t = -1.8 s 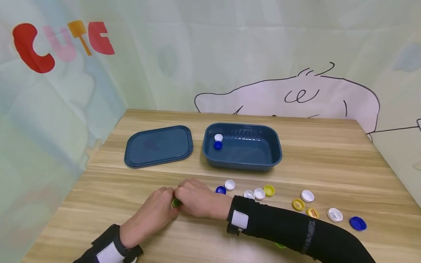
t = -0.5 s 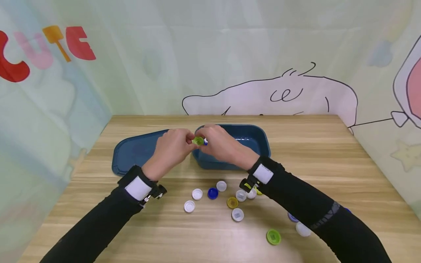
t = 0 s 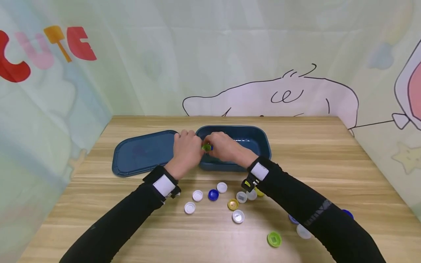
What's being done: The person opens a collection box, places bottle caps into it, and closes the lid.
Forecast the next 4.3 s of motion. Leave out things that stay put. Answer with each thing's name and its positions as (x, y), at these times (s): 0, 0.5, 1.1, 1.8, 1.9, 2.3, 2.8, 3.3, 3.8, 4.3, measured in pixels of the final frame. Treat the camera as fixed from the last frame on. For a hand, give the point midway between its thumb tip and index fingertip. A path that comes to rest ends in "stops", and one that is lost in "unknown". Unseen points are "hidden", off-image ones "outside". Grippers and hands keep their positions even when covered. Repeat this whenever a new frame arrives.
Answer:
white bottle cap: (189, 208) (189, 208) (189, 208) (189, 208) (189, 208) (189, 208) (189, 208) (185, 205) (180, 198) (183, 172)
left hand: (207, 150) (206, 150) (206, 149) (199, 153) (196, 155) (185, 184) (188, 208) (187, 209) (181, 200) (189, 173)
right hand: (211, 148) (213, 153) (213, 153) (205, 156) (203, 158) (192, 189) (192, 206) (188, 210) (184, 198) (188, 172)

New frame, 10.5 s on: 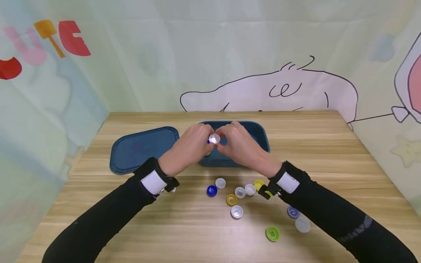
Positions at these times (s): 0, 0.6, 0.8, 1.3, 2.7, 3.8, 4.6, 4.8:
left hand: (218, 143) (223, 137) (220, 140) (220, 142) (219, 138) (213, 189) (209, 192) (207, 193)
right hand: (220, 141) (225, 138) (223, 141) (223, 143) (221, 138) (214, 187) (210, 190) (211, 190)

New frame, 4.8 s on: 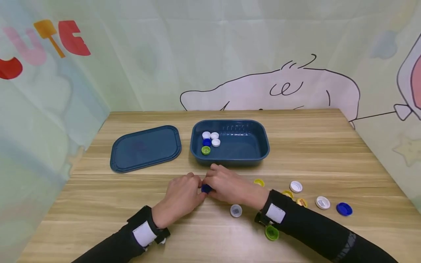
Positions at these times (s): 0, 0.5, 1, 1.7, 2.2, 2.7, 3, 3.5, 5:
blue bottle cap: (206, 188) (205, 173) (214, 143) (217, 146) (217, 147) stops
left hand: (206, 193) (206, 176) (215, 147) (218, 147) (218, 147) (216, 143) (218, 139) (221, 164) (223, 185)
right hand: (210, 189) (209, 175) (217, 145) (222, 146) (220, 148) (220, 146) (222, 144) (227, 159) (227, 186)

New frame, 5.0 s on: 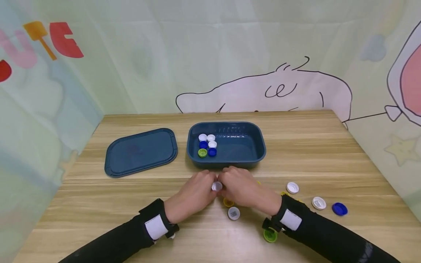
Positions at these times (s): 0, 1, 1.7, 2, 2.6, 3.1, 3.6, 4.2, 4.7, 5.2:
white bottle cap: (216, 186) (219, 143) (220, 133) (222, 134) (221, 137) stops
golden yellow bottle cap: (228, 202) (228, 202) (228, 202) (228, 202) (228, 202) (228, 202) (228, 202) (228, 202) (228, 202) (219, 195)
left hand: (220, 187) (222, 145) (224, 135) (222, 135) (221, 139) (224, 136) (234, 145) (226, 188) (225, 200) (221, 198)
right hand: (224, 188) (224, 146) (225, 136) (228, 137) (228, 141) (228, 139) (231, 141) (232, 190) (230, 198) (225, 195)

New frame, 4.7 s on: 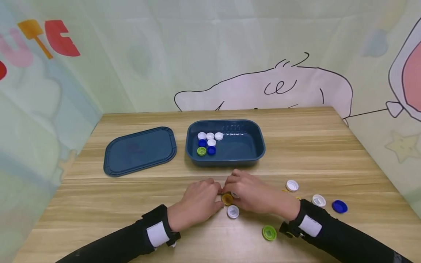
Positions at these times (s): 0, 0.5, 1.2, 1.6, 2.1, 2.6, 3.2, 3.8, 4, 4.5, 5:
golden yellow bottle cap: (227, 199) (218, 193) (223, 173) (224, 143) (223, 136) (222, 140) (222, 141) stops
left hand: (225, 199) (220, 196) (226, 176) (229, 146) (226, 139) (224, 142) (225, 142) (229, 139) (231, 147) (235, 184) (237, 193)
right hand: (229, 196) (224, 193) (228, 175) (229, 146) (226, 139) (226, 142) (226, 142) (229, 141) (231, 148) (238, 185) (239, 192)

